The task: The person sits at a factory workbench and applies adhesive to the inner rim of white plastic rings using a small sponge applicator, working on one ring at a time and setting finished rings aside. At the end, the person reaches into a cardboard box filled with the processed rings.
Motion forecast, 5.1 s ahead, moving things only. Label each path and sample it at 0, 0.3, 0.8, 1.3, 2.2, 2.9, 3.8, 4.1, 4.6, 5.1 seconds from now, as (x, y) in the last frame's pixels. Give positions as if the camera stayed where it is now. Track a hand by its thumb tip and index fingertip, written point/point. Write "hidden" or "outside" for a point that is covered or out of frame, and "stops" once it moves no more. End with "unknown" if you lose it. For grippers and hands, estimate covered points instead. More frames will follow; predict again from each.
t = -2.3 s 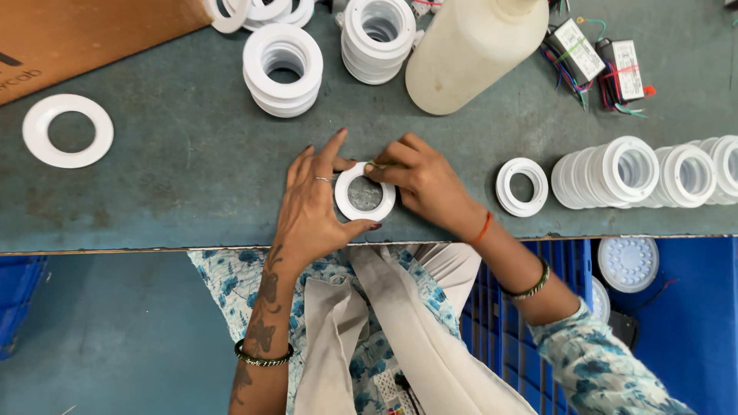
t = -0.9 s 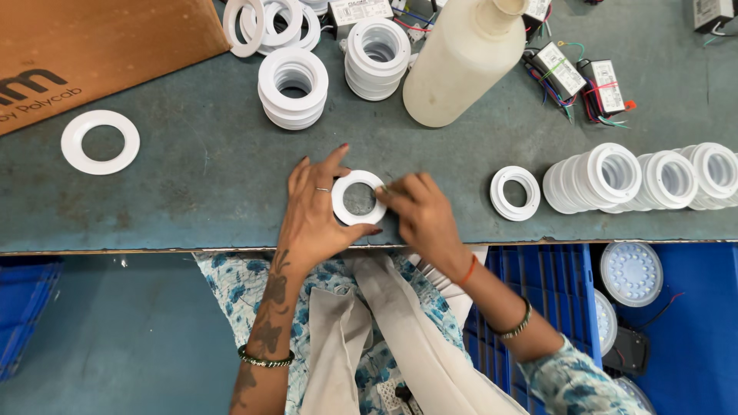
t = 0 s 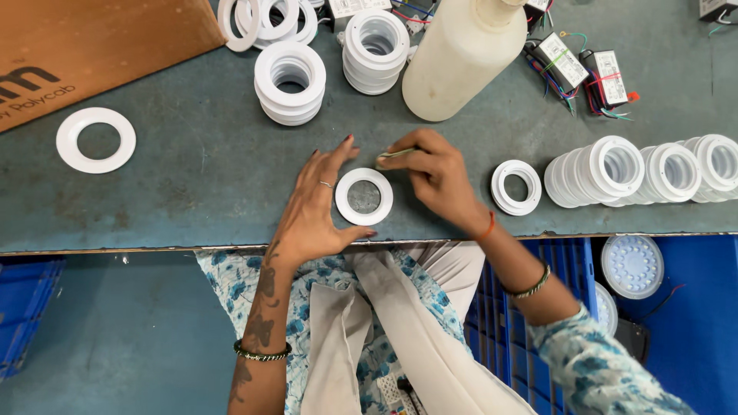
white plastic ring: (363, 196) (364, 197) (362, 196) (362, 196) (364, 195) (366, 198) (362, 197) (342, 177) (362, 191) (362, 194)
folded floral cloth applicator: (392, 156) (398, 212) (370, 167) (398, 209) (392, 200) (395, 192) (423, 217) (447, 200) (422, 183) (377, 188)
left hand: (371, 232)/(347, 137) (377, 227)/(357, 164) (375, 231)/(359, 168) (376, 225)/(355, 169) (373, 223)/(355, 168) (374, 228)/(360, 169) (372, 228)/(356, 169) (362, 199)/(322, 149) (379, 230)/(359, 156) (377, 226)/(356, 167)
right hand: (415, 171)/(383, 164) (409, 227)/(385, 207) (379, 184)/(361, 170) (411, 227)/(384, 205) (407, 219)/(381, 198) (412, 209)/(386, 193) (429, 225)/(414, 221) (440, 191)/(437, 173) (433, 189)/(419, 176) (398, 197)/(373, 185)

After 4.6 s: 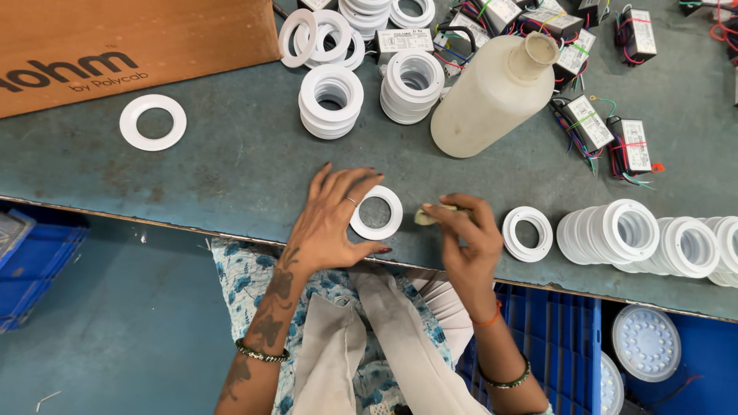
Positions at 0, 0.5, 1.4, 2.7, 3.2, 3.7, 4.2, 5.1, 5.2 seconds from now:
white plastic ring: (375, 212) (375, 215) (378, 211) (374, 206) (329, 167) (353, 188) (351, 194) stops
folded floral cloth applicator: (434, 214) (390, 211) (392, 222) (465, 231) (442, 227) (442, 229) (438, 225) (367, 218) (367, 230)
left hand: (384, 252)/(378, 179) (384, 248)/(374, 188) (387, 243)/(369, 164) (380, 235)/(360, 158) (352, 191)/(294, 149) (374, 216)/(333, 150) (355, 226)/(342, 144) (359, 230)/(342, 153) (354, 226)/(345, 152)
right hand: (444, 222)/(431, 206) (409, 224)/(386, 208) (417, 235)/(397, 218) (462, 225)/(457, 215) (446, 222)/(440, 210) (443, 222)/(437, 212) (439, 220)/(433, 209) (387, 227)/(366, 213) (382, 237)/(364, 226)

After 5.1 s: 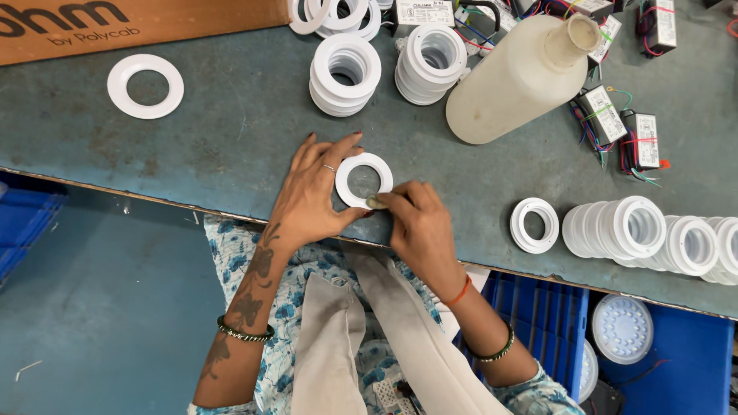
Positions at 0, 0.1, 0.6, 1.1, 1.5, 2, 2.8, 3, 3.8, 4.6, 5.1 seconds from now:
white plastic ring: (363, 181) (363, 181) (357, 178) (358, 179) (362, 186) (362, 186) (362, 190) (362, 191) stops
folded floral cloth applicator: (377, 203) (377, 215) (442, 224) (428, 216) (397, 196) (399, 190) (395, 177) (395, 179) (385, 191) (379, 179) (384, 181)
left hand: (367, 214)/(356, 133) (363, 210)/(359, 132) (368, 207)/(349, 146) (370, 206)/(350, 149) (372, 218)/(357, 140) (372, 219)/(358, 139) (373, 225)/(359, 148) (368, 224)/(370, 149) stops
right hand: (397, 212)/(377, 197) (392, 223)/(375, 212) (439, 219)/(432, 206) (430, 205)/(425, 189) (408, 213)/(383, 186) (411, 213)/(385, 184) (409, 194)/(383, 174) (408, 198)/(382, 175) (397, 214)/(377, 187) (389, 201)/(373, 183) (401, 198)/(377, 184)

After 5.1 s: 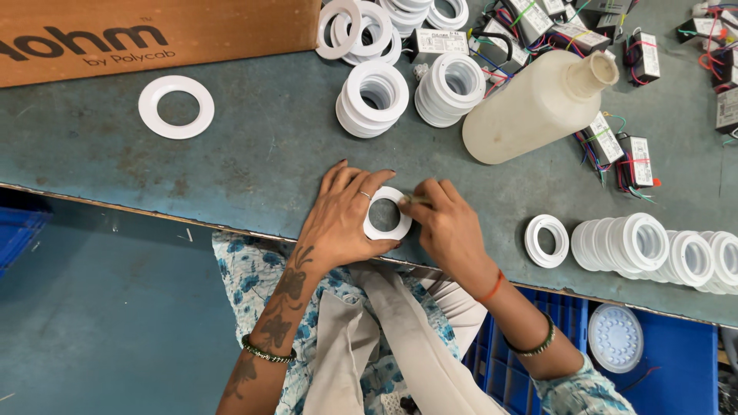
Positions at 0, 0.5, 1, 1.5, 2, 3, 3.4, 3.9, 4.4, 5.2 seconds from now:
white plastic ring: (385, 214) (384, 214) (381, 209) (377, 195) (416, 153) (440, 213) (437, 190) (476, 190) (491, 180) (490, 177)
folded floral cloth applicator: (411, 201) (412, 201) (463, 185) (438, 205) (435, 203) (444, 200) stops
left hand: (392, 243)/(391, 173) (392, 242)/(390, 172) (391, 238)/(384, 166) (391, 216)/(368, 171) (419, 179)/(409, 166) (451, 239)/(429, 171) (447, 212)/(394, 152) (449, 227)/(420, 195) (336, 234)/(312, 197) (315, 210)/(288, 170)
right hand: (423, 216)/(400, 203) (422, 216)/(399, 203) (471, 173)/(462, 156) (448, 191)/(447, 170) (437, 193)/(439, 171) (486, 206)/(467, 182) (461, 218)/(472, 167) (448, 207)/(496, 157) (483, 193)/(510, 147) (485, 188)/(504, 146)

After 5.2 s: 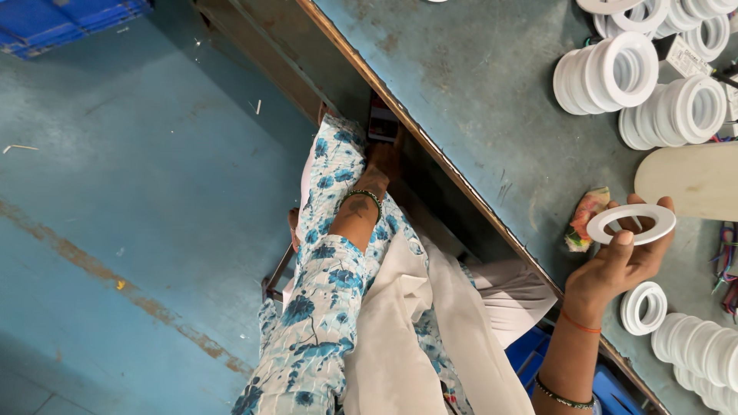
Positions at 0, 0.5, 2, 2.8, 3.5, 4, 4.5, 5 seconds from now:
white plastic ring: (631, 224) (632, 224) (632, 223) (632, 225) (632, 228) (630, 230) (625, 282) (612, 328)
left hand: (404, 156)/(406, 104) (420, 156)/(404, 97) (420, 161)/(427, 143) (408, 176)/(409, 163) (443, 223)/(438, 199) (415, 224)/(403, 211) (409, 230)/(404, 202) (401, 223)/(404, 202)
right hand: (627, 231)/(661, 205) (626, 233)/(661, 206) (629, 231)/(667, 200) (631, 234)/(665, 203) (632, 237)/(663, 207) (626, 238)/(662, 210) (610, 312)/(658, 266) (660, 381)/(614, 288)

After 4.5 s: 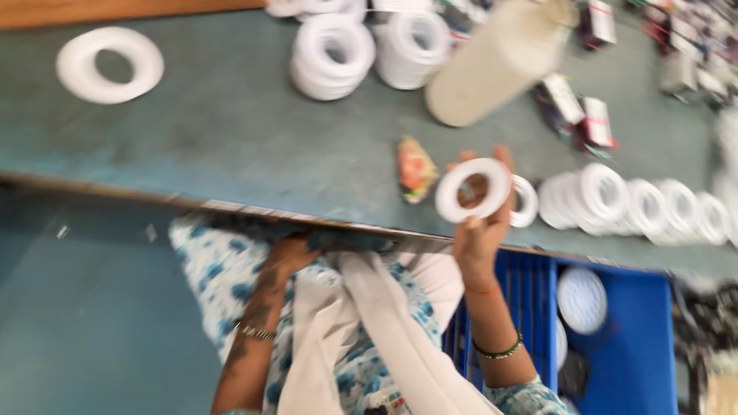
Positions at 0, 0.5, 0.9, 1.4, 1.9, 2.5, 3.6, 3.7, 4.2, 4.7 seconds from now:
white plastic ring: (473, 190) (497, 229) (467, 243) (439, 245) (478, 207) (508, 204) (525, 190) stops
folded floral cloth applicator: (415, 169) (415, 169) (415, 169) (415, 169) (415, 169) (415, 169) (415, 169) (415, 169) (414, 161) (444, 177)
white plastic ring: (111, 65) (111, 65) (111, 65) (111, 65) (111, 65) (111, 65) (111, 65) (116, 59) (131, 62) (373, 166)
left hand: (331, 250)/(315, 227) (320, 249)/(313, 228) (406, 303)/(408, 274) (443, 280)/(450, 215) (463, 247)/(464, 175) (494, 231)/(516, 181) (206, 104)/(161, 72) (177, 84)/(65, 36) (179, 79)/(52, 22) (379, 207)/(366, 124)
right hand: (470, 224)/(496, 157) (545, 249)/(486, 193) (519, 227)/(431, 217) (463, 212)/(401, 240) (420, 220)/(417, 201) (391, 231)/(394, 199) (431, 178)/(437, 161) (421, 167)/(434, 141) (402, 163)/(417, 148) (441, 170)/(448, 171)

